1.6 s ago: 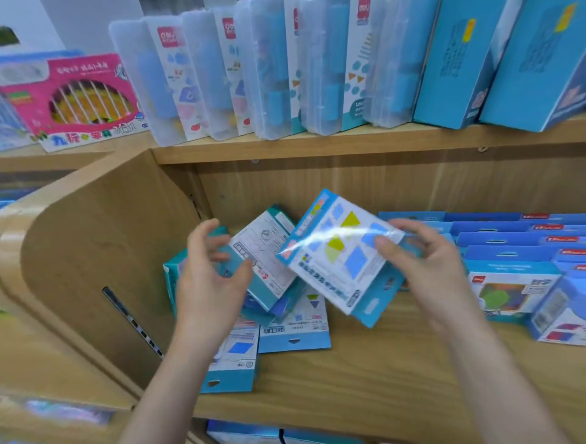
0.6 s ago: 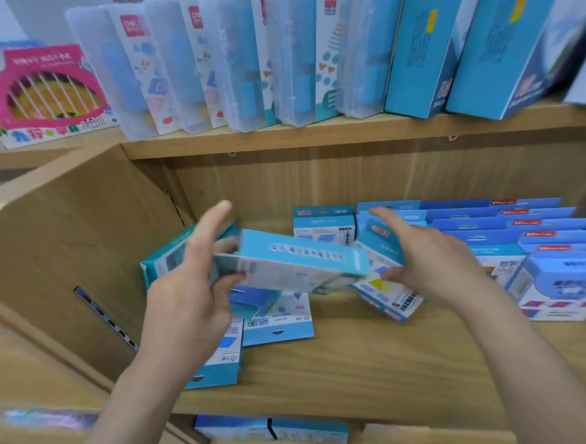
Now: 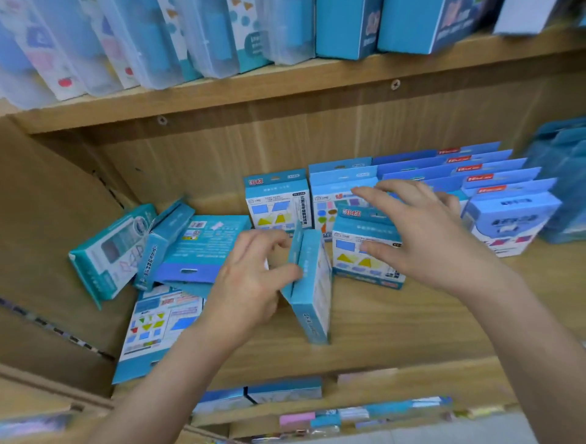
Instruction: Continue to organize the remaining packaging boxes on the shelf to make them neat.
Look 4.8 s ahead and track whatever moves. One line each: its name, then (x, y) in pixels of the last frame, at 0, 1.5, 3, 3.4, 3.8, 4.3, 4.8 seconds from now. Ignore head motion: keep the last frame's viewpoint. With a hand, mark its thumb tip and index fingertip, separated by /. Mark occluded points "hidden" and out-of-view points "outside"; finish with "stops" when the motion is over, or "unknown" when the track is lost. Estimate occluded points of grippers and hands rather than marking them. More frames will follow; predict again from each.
teal box with blue and yellow shapes: (368, 247) (329, 238) (275, 220) (272, 209) (268, 212) (272, 211) (275, 213)
teal and white box with red S: (309, 284) (371, 286) (371, 252) stops
teal and purple box with green circle: (203, 249) (203, 249) (192, 246) (181, 247) (180, 270) (182, 294) (182, 294)
blue box with multicolored shapes: (235, 285) (235, 285) (235, 285) (235, 285) (235, 285) (255, 262) (241, 267)
left hand: (278, 268)/(296, 268) (348, 303)/(340, 276) (223, 271)/(238, 244) (201, 268)/(220, 256) (200, 296)/(222, 273) (296, 307)/(298, 263) (278, 299)/(282, 286)
right hand: (358, 242)/(355, 184) (409, 284)/(392, 223) (280, 219)/(280, 180) (277, 205)/(268, 172) (273, 208)/(258, 171) (278, 201)/(260, 171) (280, 199)/(255, 170)

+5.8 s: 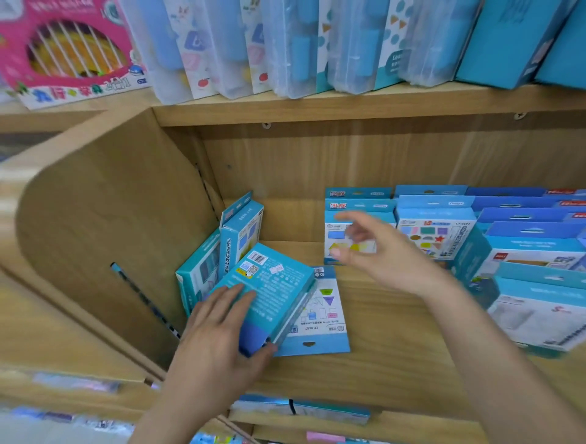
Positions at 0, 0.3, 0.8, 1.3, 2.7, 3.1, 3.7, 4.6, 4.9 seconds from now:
teal and white box with red S: (536, 309) (536, 309) (536, 309) (536, 309) outside outside outside outside (503, 346)
teal and purple box with green circle: (264, 295) (257, 294) (313, 280) (371, 278) (492, 280) (507, 273) (506, 270) (569, 283) (569, 283)
left hand: (274, 347)/(252, 296) (244, 349)/(250, 303) (288, 265)/(290, 244) (338, 292)/(341, 274) (476, 308)/(461, 288) (497, 296)/(477, 281) (496, 290)/(468, 286) (549, 367)/(540, 324) (406, 348)/(390, 297)
right hand: (328, 250)/(331, 212) (284, 323)/(292, 262) (300, 296)/(308, 266) (387, 281)/(380, 259) outside outside outside outside (483, 335)/(504, 305)

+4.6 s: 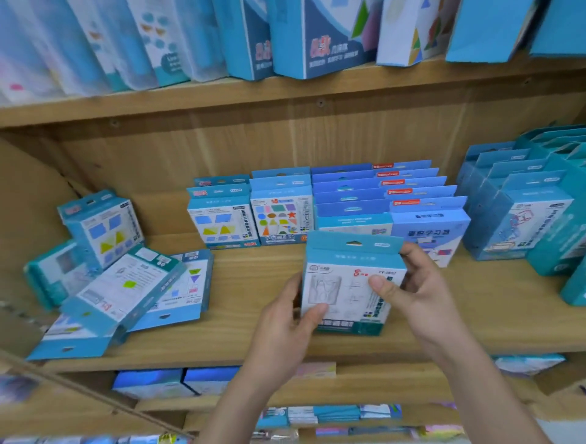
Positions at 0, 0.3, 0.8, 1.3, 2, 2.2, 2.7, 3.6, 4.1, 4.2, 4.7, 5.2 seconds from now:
teal and white box with red S: (351, 284) (268, 286) (252, 281) (249, 283) (238, 266) (234, 260) (260, 283) (304, 256) stops
teal and white box with red S: (124, 288) (124, 288) (130, 281) (133, 224) (280, 307) (305, 317) (383, 284) (303, 304) (301, 297) stops
blue box with multicolored shapes: (181, 291) (181, 291) (181, 291) (181, 291) (181, 291) (181, 291) (181, 291) (181, 291) (181, 291) (181, 291) (158, 285) (153, 293)
left hand: (324, 303)/(320, 270) (224, 306)/(213, 265) (86, 347)/(115, 293) (47, 239)/(68, 211) (240, 292)/(218, 246) (275, 309)/(244, 255) (246, 291)/(218, 248) (272, 307)/(260, 280) (274, 311)/(258, 272) (245, 321)/(230, 272) (130, 298)/(143, 285) (128, 279)/(126, 239)
right hand: (369, 282)/(378, 253) (279, 286)/(287, 257) (266, 289)/(295, 224) (256, 300)/(265, 225) (304, 315)/(295, 304) (325, 320)/(324, 291) (397, 290)/(413, 264) (314, 327)/(327, 262) (310, 320)/(340, 236) (310, 307)/(347, 225) (159, 316)/(144, 256) (162, 286)/(156, 239)

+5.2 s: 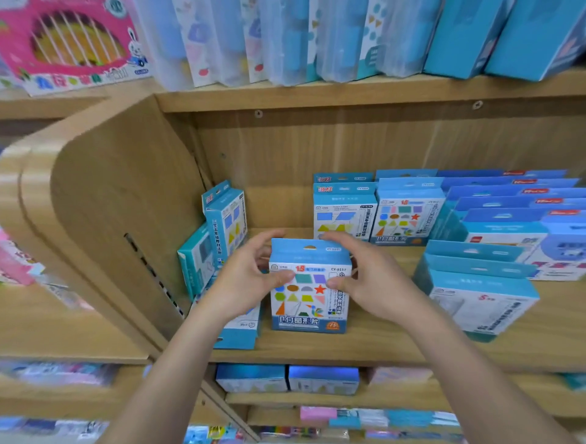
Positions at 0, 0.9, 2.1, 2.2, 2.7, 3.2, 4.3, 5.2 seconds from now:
teal and white box with red S: (472, 258) (453, 257) (437, 251) (421, 242) (299, 177) (265, 173) (285, 175) (285, 175)
teal and white box with red S: (478, 302) (461, 298) (455, 285) (435, 276) (294, 210) (267, 200) (283, 197) (288, 208)
blue box with multicolored shapes: (309, 287) (396, 237) (413, 223) stops
teal box with blue and yellow shapes: (226, 222) (226, 222) (226, 222) (226, 222) (230, 217) (217, 177) (322, 262) (322, 262)
left hand: (296, 272)/(286, 231) (384, 232)/(378, 205) (401, 212)/(381, 174) (353, 205)/(345, 172) (228, 221)/(219, 178) (209, 206)/(187, 159) (294, 233)/(282, 205) (278, 214)/(264, 166)
right hand: (324, 281)/(319, 233) (458, 289)/(446, 228) (444, 287)/(427, 224) (430, 281)/(413, 215) (299, 222)/(292, 159) (271, 209)/(261, 157) (338, 204)/(330, 159) (331, 199)/(332, 162)

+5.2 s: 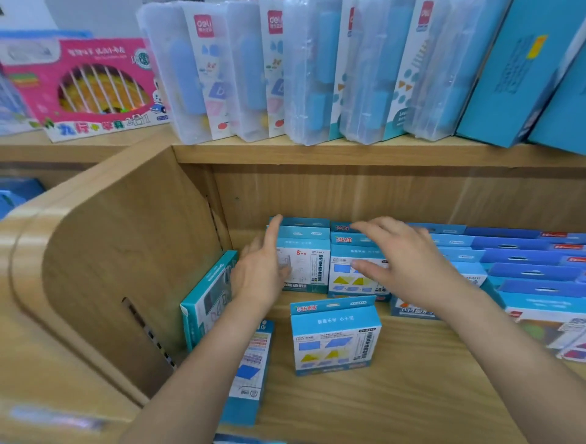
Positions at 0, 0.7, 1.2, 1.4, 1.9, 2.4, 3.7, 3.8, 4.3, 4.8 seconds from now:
teal box with blue and yellow shapes: (335, 337) (327, 332) (342, 319) (341, 312) stops
slim teal box with window: (207, 298) (223, 285) (212, 341) (210, 348) (306, 370) outside outside outside outside outside
left hand: (289, 264)/(277, 215) (211, 326)/(227, 280) (191, 299)/(150, 272) (208, 297)/(185, 266) (269, 267)/(245, 306) outside outside outside outside outside
right hand: (348, 260)/(350, 218) (325, 331)/(322, 281) (330, 334)/(340, 263) (277, 358)/(280, 278) (332, 366)/(317, 334) outside outside outside outside outside

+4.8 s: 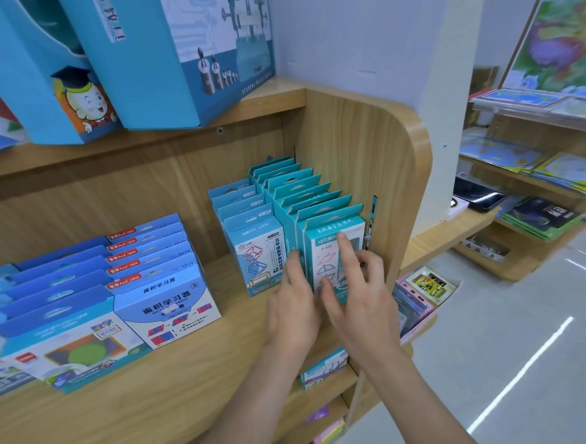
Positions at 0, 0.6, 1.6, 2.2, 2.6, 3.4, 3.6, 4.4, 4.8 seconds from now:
left hand: (320, 276)/(293, 248) (335, 288)/(291, 251) (267, 306)/(268, 295) outside outside outside outside outside outside
right hand: (320, 277)/(342, 233) (336, 281)/(352, 241) (326, 304)/(316, 281) outside outside outside outside outside outside

